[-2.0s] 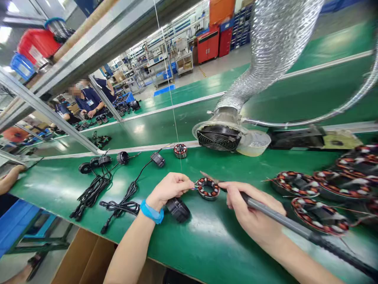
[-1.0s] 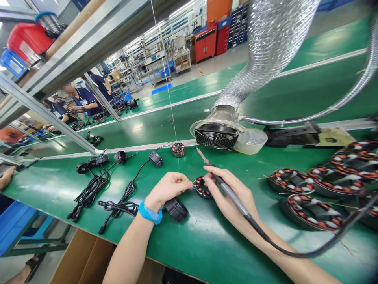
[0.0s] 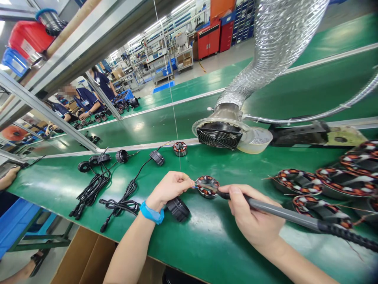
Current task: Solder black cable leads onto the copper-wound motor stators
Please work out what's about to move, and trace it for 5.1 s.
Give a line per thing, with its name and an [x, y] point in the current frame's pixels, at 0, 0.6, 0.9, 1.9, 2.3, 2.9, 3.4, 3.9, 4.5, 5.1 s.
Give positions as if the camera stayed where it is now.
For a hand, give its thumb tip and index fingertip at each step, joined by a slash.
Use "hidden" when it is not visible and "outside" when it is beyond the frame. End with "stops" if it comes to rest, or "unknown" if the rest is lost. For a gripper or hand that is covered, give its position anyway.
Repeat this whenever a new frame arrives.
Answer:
soldering iron: [257, 204] [261, 205] [260, 203] [221, 188] [220, 190] [227, 184] [226, 186] [216, 186] [218, 194] [222, 192]
copper-wound stator: [207, 186] [207, 186] [207, 186] [209, 187] [207, 186] [212, 195] [211, 191] [206, 186] stops
right hand: [230, 186]/[220, 190] [235, 186]/[224, 190] [233, 185]/[223, 188] [205, 183]/[200, 168] [203, 192]/[204, 169] [205, 186]/[206, 167] [205, 187]/[206, 167] [198, 182]/[196, 167] [205, 187]/[197, 176] [207, 192]/[204, 172]

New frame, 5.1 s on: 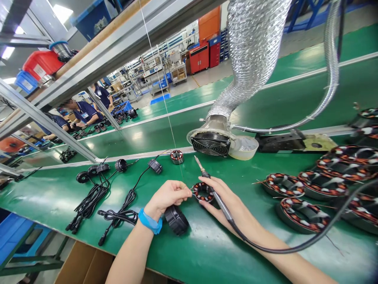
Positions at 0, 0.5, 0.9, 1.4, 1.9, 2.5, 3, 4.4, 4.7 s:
soldering iron: [217, 197] [216, 195] [262, 220] [255, 223] [258, 212] [260, 212] [261, 215] [219, 191] [216, 194]
left hand: [197, 194]/[188, 196] [203, 201]/[192, 202] [200, 198]/[192, 201] [199, 197]/[192, 200] [200, 196]/[190, 199] [200, 196]/[190, 199] [201, 196]/[191, 199] [189, 198]/[184, 194] [198, 202]/[189, 201]
right hand: [203, 198]/[199, 179] [200, 194]/[199, 175] [239, 198]/[223, 203] [234, 204]/[221, 209] [235, 192]/[220, 200] [242, 191]/[224, 199] [239, 195]/[222, 200] [205, 193]/[202, 176] [203, 194]/[199, 177]

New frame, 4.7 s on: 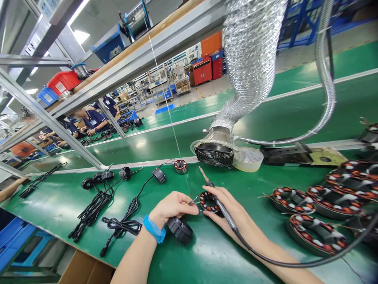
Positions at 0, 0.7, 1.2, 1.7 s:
black motor housing with cable: [180, 230] [180, 229] [183, 226] [182, 222]
left hand: [203, 214]/[193, 213] [200, 205]/[195, 210] [202, 204]/[194, 206] [197, 197]/[190, 202]

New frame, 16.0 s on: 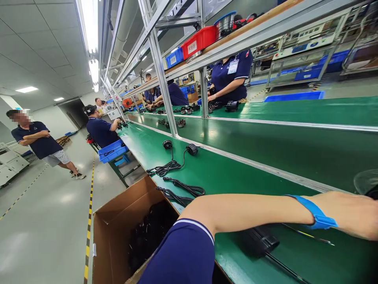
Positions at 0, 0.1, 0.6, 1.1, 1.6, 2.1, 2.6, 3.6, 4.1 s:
soldering iron: hidden hidden hidden hidden hidden outside hidden [363, 243] outside
copper-wound stator: hidden hidden hidden hidden hidden outside outside [334, 226] [330, 224]
solder wire: hidden hidden [349, 175] outside outside outside [304, 133] [311, 139] [319, 138]

